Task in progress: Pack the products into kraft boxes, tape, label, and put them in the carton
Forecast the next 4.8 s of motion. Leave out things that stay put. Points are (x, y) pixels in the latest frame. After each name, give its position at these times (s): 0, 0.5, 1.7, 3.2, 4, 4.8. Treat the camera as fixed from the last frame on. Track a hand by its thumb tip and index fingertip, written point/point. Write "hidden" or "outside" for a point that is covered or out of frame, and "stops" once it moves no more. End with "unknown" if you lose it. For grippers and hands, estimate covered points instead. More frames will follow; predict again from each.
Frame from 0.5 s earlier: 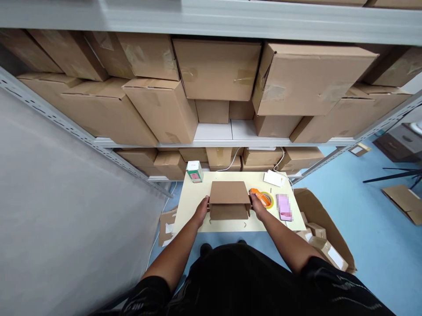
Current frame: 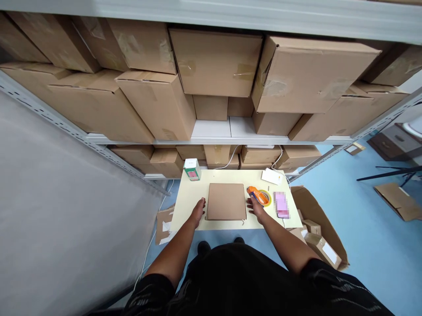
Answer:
small kraft box: (226, 201) (228, 200) (223, 192) outside outside outside
left hand: (203, 197)/(207, 200) (203, 196)/(210, 198) (206, 194)/(206, 193) outside unknown

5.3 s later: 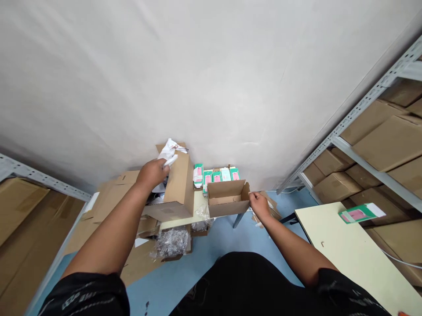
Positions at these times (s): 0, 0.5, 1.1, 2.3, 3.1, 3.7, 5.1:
small kraft box: (228, 198) (223, 199) (227, 199) (369, 225) (394, 230) (404, 232) (404, 232)
green and white product box: (361, 213) (361, 213) (361, 213) (361, 213) (361, 213) (361, 202) (378, 233)
crumpled white packing paper: (169, 162) (225, 197) (226, 202) (337, 223) (363, 234) (369, 234) (369, 234)
left hand: (168, 168)/(167, 167) (211, 188)/(211, 189) (209, 192)/(208, 178) (326, 205)/(321, 204) (356, 216)/(350, 216) (379, 209)/(370, 197) (383, 215)/(375, 211)
right hand: (250, 192)/(247, 199) (245, 190)/(242, 196) (249, 193)/(246, 198) (374, 243)/(361, 243) unknown

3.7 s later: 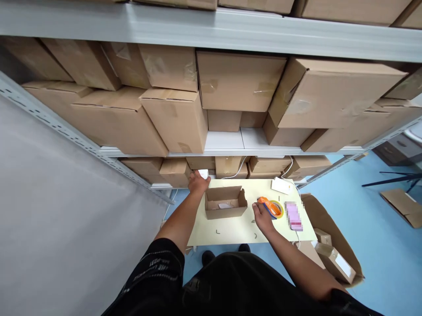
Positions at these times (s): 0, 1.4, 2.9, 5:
small kraft box: (226, 202) (226, 202) (227, 204) outside
green and white product box: (202, 176) (226, 192) (227, 204) outside
left hand: (209, 177)/(199, 173) (213, 192)/(209, 193) (211, 207)/(210, 204) unknown

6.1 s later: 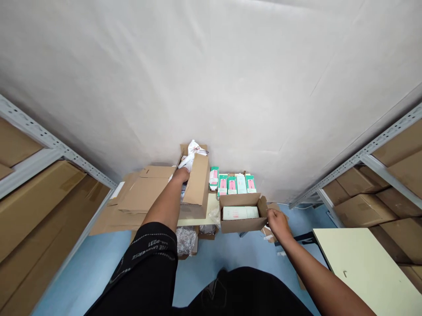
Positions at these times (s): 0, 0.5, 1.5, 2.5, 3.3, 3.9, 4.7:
small kraft box: (243, 213) (233, 213) (241, 213) (309, 218) (418, 273) outside outside
green and white product box: (240, 212) (230, 212) (235, 213) (321, 221) outside outside outside
crumpled white packing paper: (186, 164) (184, 163) (243, 210) (306, 215) (416, 267) outside outside
left hand: (192, 177)/(189, 174) (186, 173)/(186, 171) (228, 200)/(235, 197) (286, 207)/(285, 200) (381, 242)/(387, 243) (402, 258)/(404, 257) (409, 268)/(406, 268)
right hand: (269, 210)/(264, 217) (258, 207)/(256, 215) (265, 206)/(262, 215) unknown

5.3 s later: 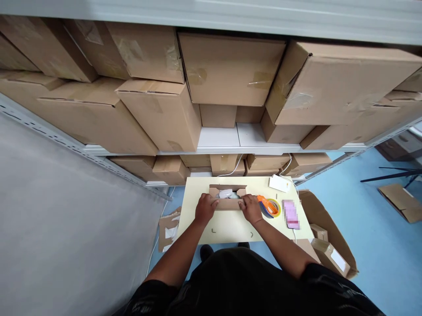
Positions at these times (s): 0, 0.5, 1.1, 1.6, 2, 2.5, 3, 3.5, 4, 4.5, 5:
orange and blue tape dispenser: (268, 206) (268, 206) (268, 206) (269, 204) (260, 195) (229, 198) (230, 196) (231, 195) (231, 195) (228, 196) (228, 197)
left hand: (217, 201)/(213, 196) (218, 200)/(219, 188) (216, 201)/(219, 196) (216, 202)/(219, 196) (216, 201)/(218, 195) (210, 194)/(214, 192) (214, 187)/(218, 193) (219, 191)/(220, 194) (201, 193)/(202, 197) (203, 196)/(205, 200) (207, 200)/(206, 191)
right hand: (240, 201)/(240, 198) (240, 201)/(244, 187) (250, 201)/(248, 198) (263, 207)/(266, 210) (261, 197)/(265, 200) (227, 200)/(233, 199) (228, 196)/(236, 196) (229, 196)/(237, 196) (228, 196)/(236, 197) (224, 197)/(233, 197) (223, 197)/(232, 197)

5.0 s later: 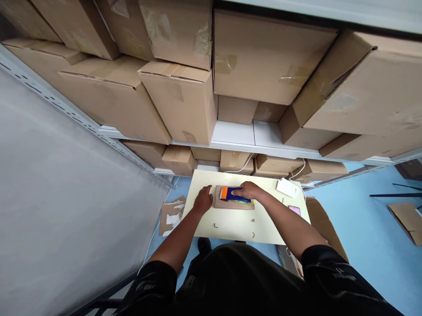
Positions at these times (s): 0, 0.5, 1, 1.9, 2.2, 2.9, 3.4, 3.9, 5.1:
orange and blue tape dispenser: (235, 195) (235, 194) (261, 195) (275, 197) (280, 198) (271, 202) (267, 202) stops
left hand: (212, 195)/(212, 186) (226, 209)/(221, 186) (224, 208)/(221, 186) (223, 207)/(221, 184) (223, 207)/(221, 184) (223, 207)/(221, 184) (224, 208)/(220, 185) (220, 205)/(217, 193) (212, 202)/(210, 198)
right hand: (230, 195)/(239, 195) (230, 195)/(239, 195) (256, 194)/(264, 195) (270, 197)/(276, 198) (275, 197)/(282, 199) (264, 197)/(270, 197) (261, 206)/(265, 204) (251, 213)/(251, 195) (263, 209)/(266, 205)

